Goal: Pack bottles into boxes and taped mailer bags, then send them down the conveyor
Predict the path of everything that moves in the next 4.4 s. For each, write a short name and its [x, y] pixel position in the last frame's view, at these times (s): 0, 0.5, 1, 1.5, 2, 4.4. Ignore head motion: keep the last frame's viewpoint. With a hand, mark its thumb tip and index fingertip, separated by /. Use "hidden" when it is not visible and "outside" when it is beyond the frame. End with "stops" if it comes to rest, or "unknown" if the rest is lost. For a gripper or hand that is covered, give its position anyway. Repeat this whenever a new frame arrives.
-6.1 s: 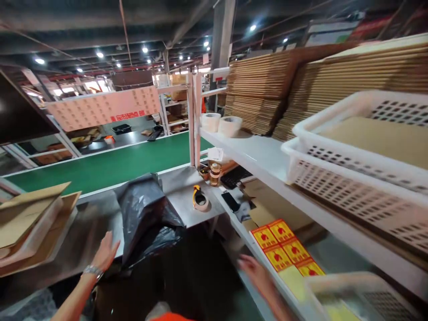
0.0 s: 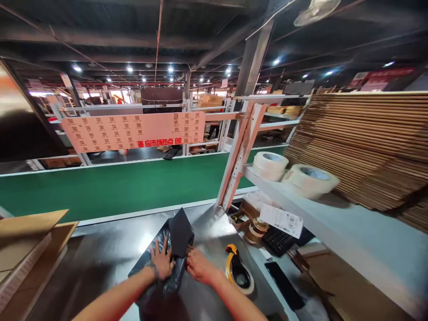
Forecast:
black plastic mailer bag: [164, 259] [162, 261] [163, 259] [169, 263] [166, 268] [170, 267]
left hand: [171, 259]/[171, 243] [178, 272]/[175, 255] [183, 275]/[181, 259] [180, 280]/[182, 258] [153, 248]/[161, 242] [132, 275]/[147, 266]
right hand: [188, 266]/[182, 267] [193, 267]/[185, 269] [143, 240]/[142, 229] [178, 234]/[180, 223] [194, 268]/[190, 232] [209, 271]/[200, 256]

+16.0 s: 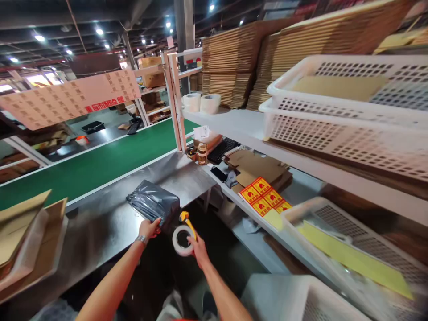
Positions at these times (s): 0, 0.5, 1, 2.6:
yellow tape dispenser with tape roll: hidden [158, 253] hidden [176, 187]
left hand: [162, 216]/[159, 227] [162, 218]/[154, 228] [160, 260]/[159, 257] unknown

